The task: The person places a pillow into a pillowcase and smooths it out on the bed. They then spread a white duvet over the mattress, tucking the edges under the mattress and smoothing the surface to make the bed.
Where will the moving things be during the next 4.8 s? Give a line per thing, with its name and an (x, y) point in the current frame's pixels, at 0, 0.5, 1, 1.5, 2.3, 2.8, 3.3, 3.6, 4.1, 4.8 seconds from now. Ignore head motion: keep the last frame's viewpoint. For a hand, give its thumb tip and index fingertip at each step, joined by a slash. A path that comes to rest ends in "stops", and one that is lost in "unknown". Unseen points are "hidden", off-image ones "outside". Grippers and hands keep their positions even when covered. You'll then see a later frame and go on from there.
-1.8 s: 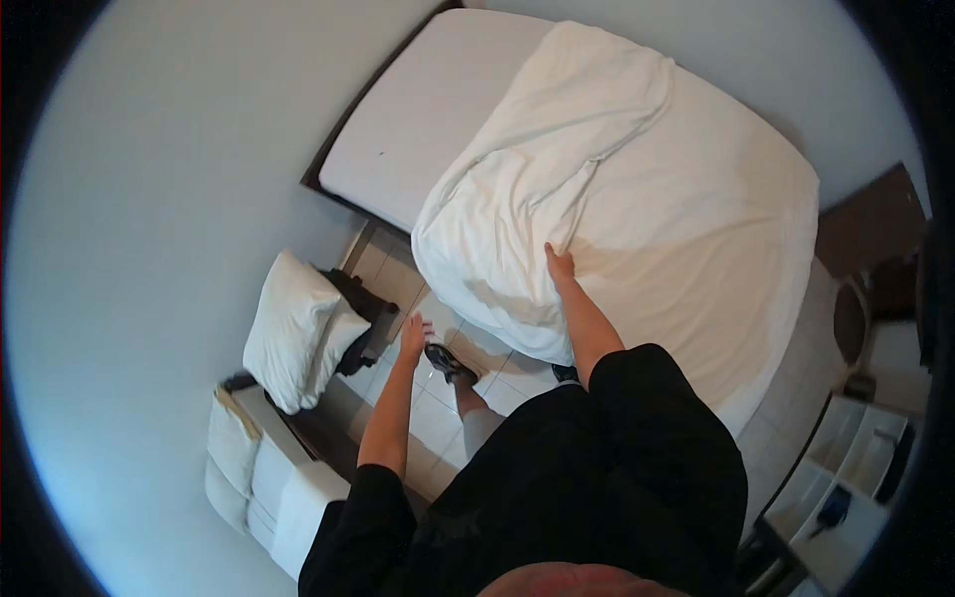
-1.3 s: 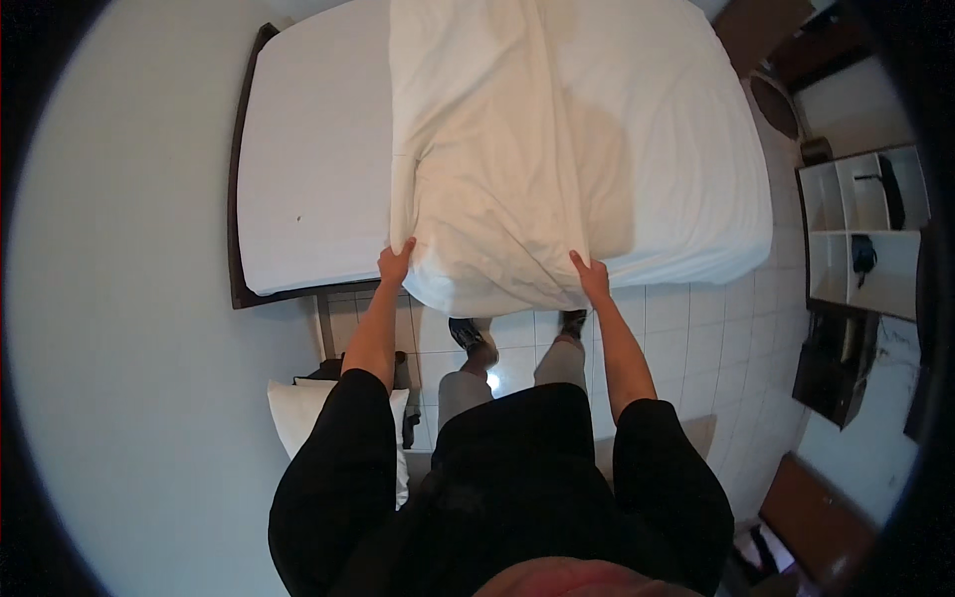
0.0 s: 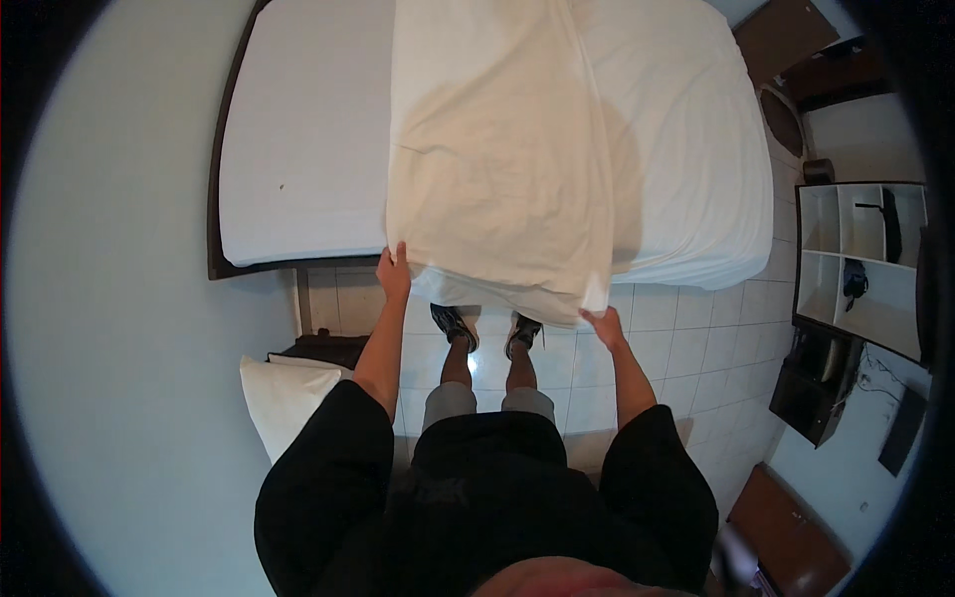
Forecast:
white duvet: (552, 149) (549, 155) (562, 138) (579, 133) (555, 171) (539, 205) (540, 206) (541, 191) (545, 220) (535, 222)
left hand: (395, 246)/(395, 249) (397, 265)/(398, 268) (409, 264)/(407, 267) (390, 272)/(390, 280) (389, 237)/(388, 239) (395, 263)/(393, 260) (424, 257)/(413, 252) (420, 261)/(409, 255) (414, 277)/(400, 273) (409, 252)/(430, 229)
right hand: (587, 306)/(592, 304) (588, 328)/(592, 332) (576, 332)/(579, 331) (563, 336)/(572, 332) (584, 258)/(583, 257) (563, 274)/(568, 269) (560, 274)/(563, 271) (557, 274)/(563, 271) (563, 278)/(577, 278) (569, 254)/(542, 232)

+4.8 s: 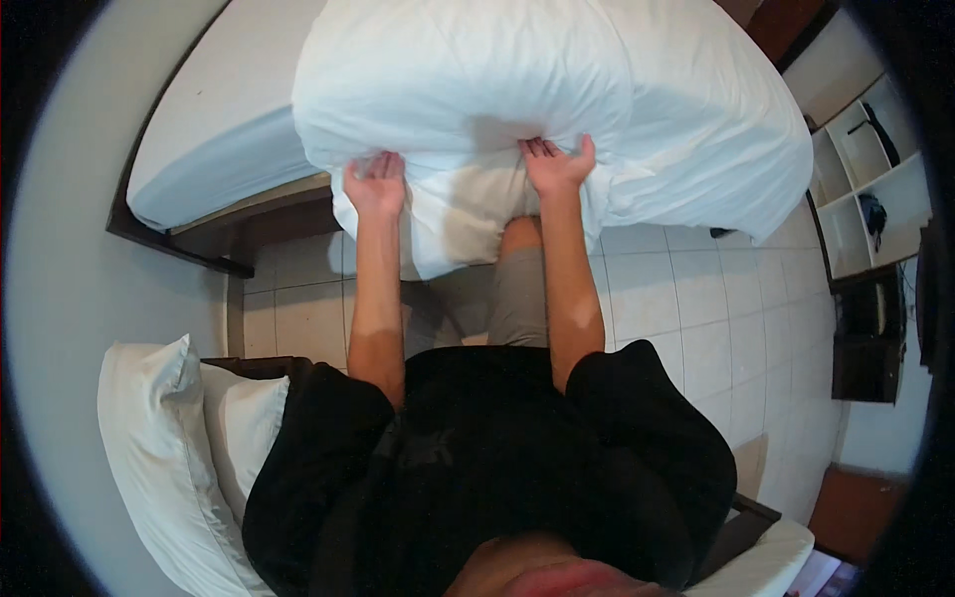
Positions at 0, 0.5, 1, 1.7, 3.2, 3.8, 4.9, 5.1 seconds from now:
white duvet: (530, 97) (530, 89) (532, 76) (529, 78) (536, 83) (539, 75) (581, 85) (573, 88)
left hand: (342, 158)/(381, 149) (375, 160)/(394, 155) (366, 167)/(392, 160) (373, 139)/(397, 126) (389, 137)/(421, 117) (380, 150)/(398, 137) (387, 149)/(406, 136) (357, 163)/(377, 153)
right hand: (591, 139)/(544, 141) (583, 161)/(547, 155) (580, 167)/(547, 163) (584, 133)/(540, 130) (538, 121)/(493, 123) (554, 129)/(515, 123) (509, 129)/(489, 132) (537, 129)/(528, 132)

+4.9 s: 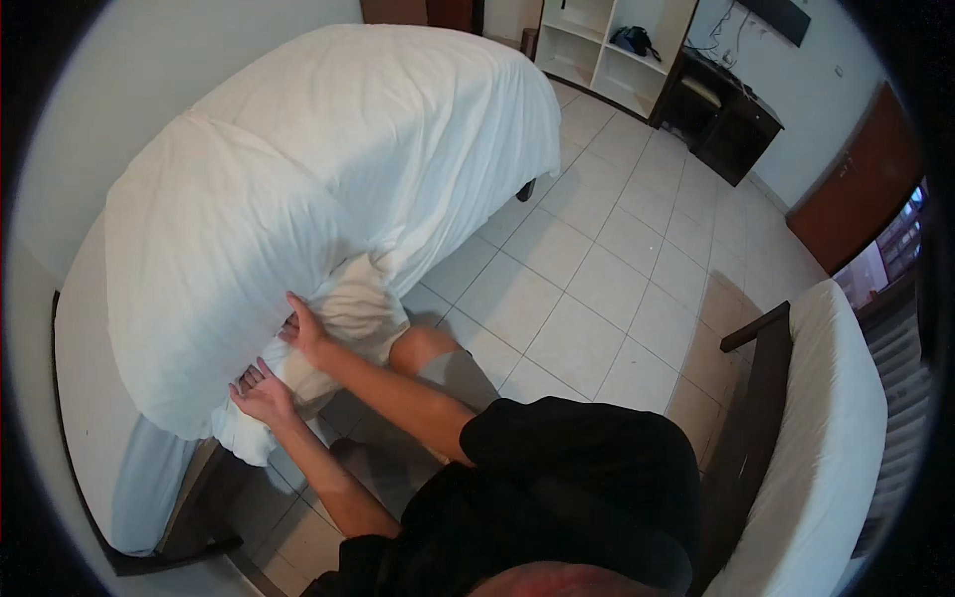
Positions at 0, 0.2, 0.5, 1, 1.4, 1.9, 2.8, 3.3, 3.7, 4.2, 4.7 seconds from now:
white duvet: (321, 201) (314, 212) (288, 233) (336, 174) (290, 211) (256, 229) (256, 228) (275, 221) (268, 220) (295, 191) (286, 214)
left hand: (232, 373)/(237, 352) (222, 399)/(229, 380) (220, 409)/(201, 418) (210, 399)/(213, 390) (177, 401)/(185, 386) (166, 412)/(180, 388) (198, 390)/(194, 359) (210, 350)/(212, 326) unknown
right hand: (297, 286)/(289, 298) (314, 268)/(312, 276) (311, 250)/(300, 256) (302, 280)/(300, 283) (282, 329)/(260, 337) (245, 295)/(231, 289) (276, 301)/(258, 306) (295, 263)/(270, 271) (307, 263)/(288, 261) (322, 246)/(304, 242) (333, 236)/(316, 232)

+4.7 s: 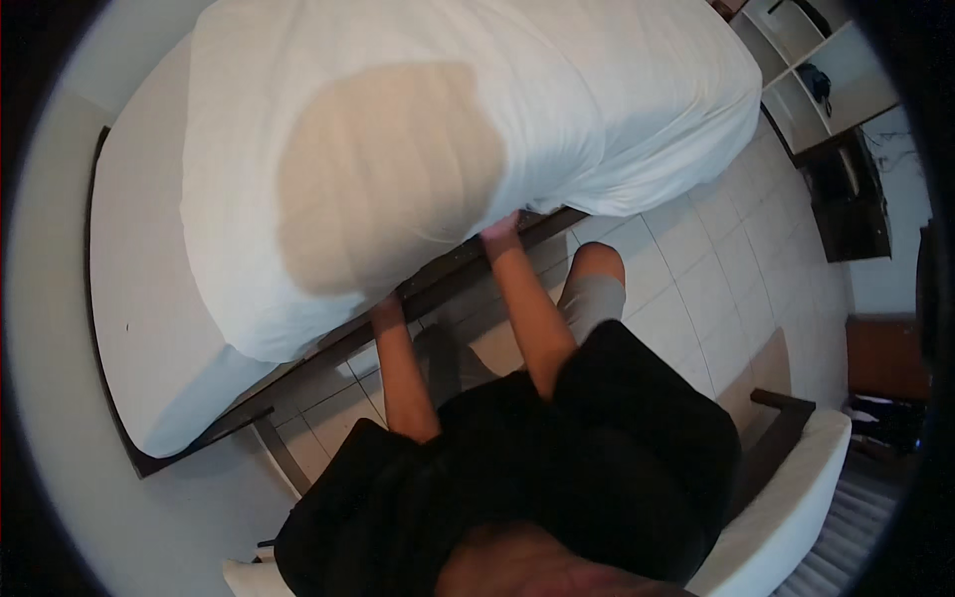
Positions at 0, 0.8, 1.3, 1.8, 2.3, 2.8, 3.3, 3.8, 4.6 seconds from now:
white duvet: (455, 127) (464, 130) (455, 130) (488, 147) (505, 146) (501, 133) (496, 118) (516, 118) (538, 136)
right hand: (512, 177)/(488, 161) (511, 186)/(482, 170) (512, 176)/(485, 162) (541, 218)/(495, 212) (553, 219)/(513, 206) (536, 195)/(558, 180) (543, 195)/(558, 176) (555, 191)/(554, 175) (592, 212)/(599, 197)

